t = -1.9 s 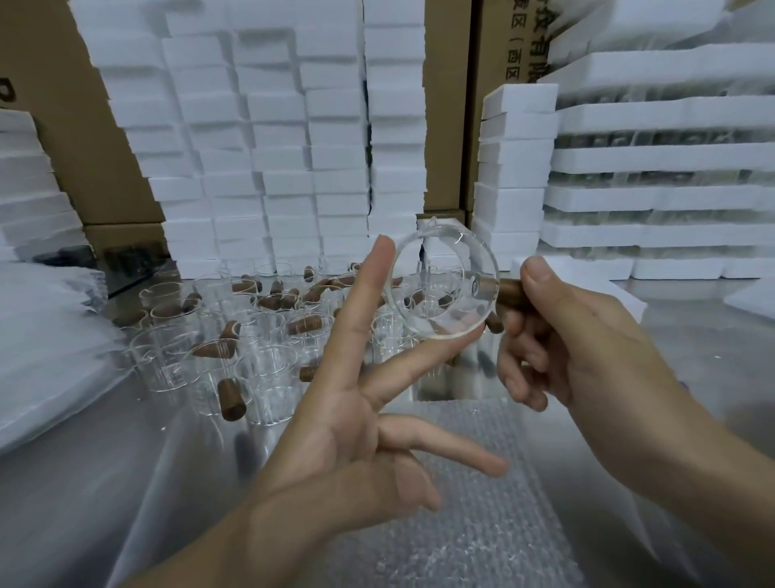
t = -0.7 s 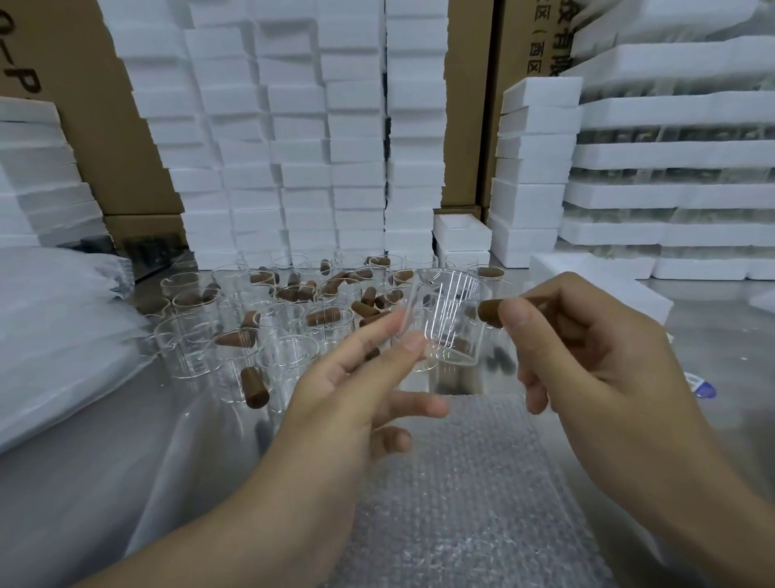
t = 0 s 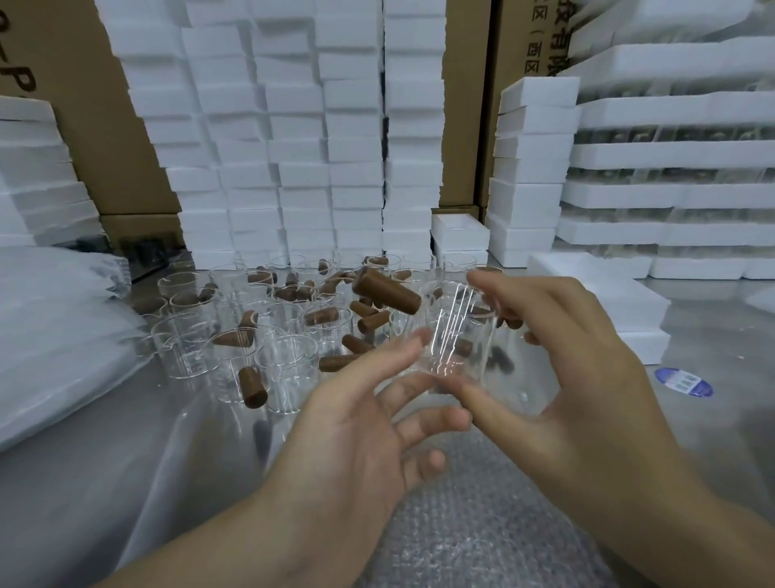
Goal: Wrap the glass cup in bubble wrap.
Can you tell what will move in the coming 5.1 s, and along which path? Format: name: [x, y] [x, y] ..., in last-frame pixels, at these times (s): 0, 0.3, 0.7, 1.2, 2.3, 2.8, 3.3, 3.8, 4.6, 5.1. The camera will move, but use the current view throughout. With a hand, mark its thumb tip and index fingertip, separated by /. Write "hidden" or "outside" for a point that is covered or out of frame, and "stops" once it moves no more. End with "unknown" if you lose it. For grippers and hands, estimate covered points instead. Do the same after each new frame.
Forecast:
glass cup with wooden handle: [458, 331] [435, 329] [430, 332] [406, 338] [599, 222] [499, 244] [498, 253] [498, 262] [493, 271] [470, 309]
bubble wrap bag: [484, 515] [484, 515] [484, 515] [484, 515] [454, 498] [470, 381] [379, 257] [493, 225] [523, 295] [545, 341]
left hand: [442, 352]/[455, 346] [402, 334]/[459, 340] [408, 323]/[458, 356] [367, 310]/[432, 352] [527, 444]/[493, 448] [432, 270]/[440, 299] [539, 322]/[545, 313] [482, 297]/[484, 264] [473, 299]/[457, 265] [509, 319]/[443, 268]
right hand: [451, 378]/[473, 277] [449, 386]/[464, 297] [450, 393]/[465, 289] [466, 380]/[449, 317] [597, 264]/[571, 283] [535, 292]/[511, 297] [528, 323]/[524, 348] [513, 326]/[529, 356] [509, 317]/[483, 311] unknown

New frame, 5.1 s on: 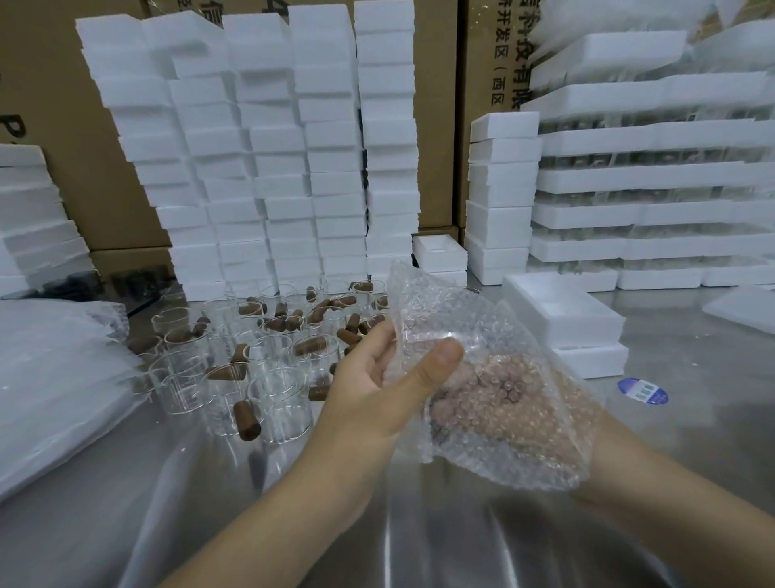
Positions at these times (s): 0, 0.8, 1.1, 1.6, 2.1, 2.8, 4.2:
glass cup with wooden handle: [436, 346] [392, 340] [401, 355] [431, 364] [426, 366] [423, 362] [431, 378]
bubble wrap bag: [490, 378] [441, 340] [451, 354] [454, 355] [431, 372] [426, 378] [434, 393]
left hand: [464, 357]/[414, 306] [384, 292]/[368, 290] [406, 300]/[391, 301] [442, 339]/[445, 345] [415, 314]/[446, 331] [435, 329]/[441, 338] [446, 343]/[444, 344]

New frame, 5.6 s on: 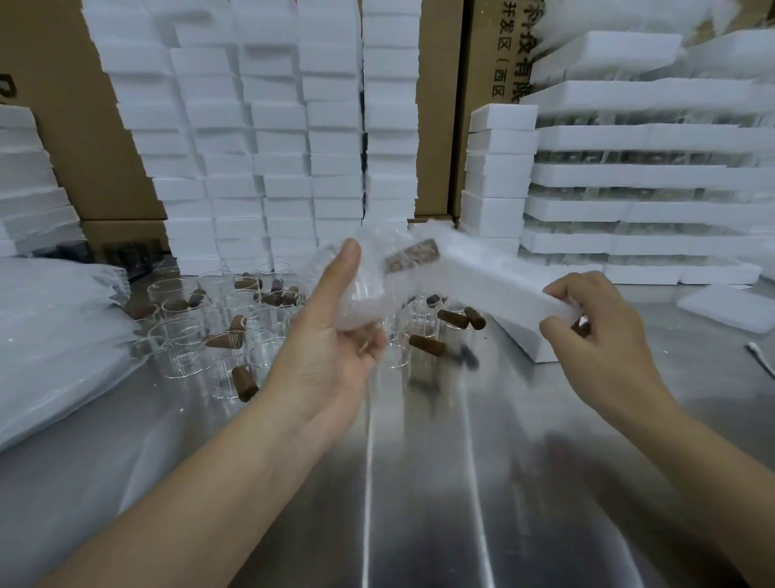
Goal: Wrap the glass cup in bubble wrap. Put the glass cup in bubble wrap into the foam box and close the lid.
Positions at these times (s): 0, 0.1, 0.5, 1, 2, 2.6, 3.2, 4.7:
glass cup with wooden handle: [363, 285] [348, 275] [382, 301] [422, 363] [422, 372] [410, 379] hidden hidden
bubble wrap bag: [373, 276] [360, 268] [394, 298] [434, 361] [434, 370] [421, 374] hidden hidden
white foam box base: [496, 279] [477, 307] [422, 405] [448, 407] stops
white foam box lid: [529, 339] [529, 339] [529, 339] [529, 339] [534, 323] [451, 260] [461, 336] [459, 376]
left hand: [366, 255]/[381, 255] [354, 243]/[364, 250] [426, 309]/[371, 241] [446, 386]/[421, 330] [418, 383]/[440, 328] [390, 281]/[360, 222] [426, 365]/[414, 274] [409, 439]/[433, 337]
right hand: [548, 320]/[542, 311] [536, 334]/[526, 327] [479, 408]/[480, 400] [498, 402]/[497, 396] [552, 362]/[557, 333] [546, 266]/[534, 274] [532, 278]/[507, 323] [507, 341]/[494, 330]

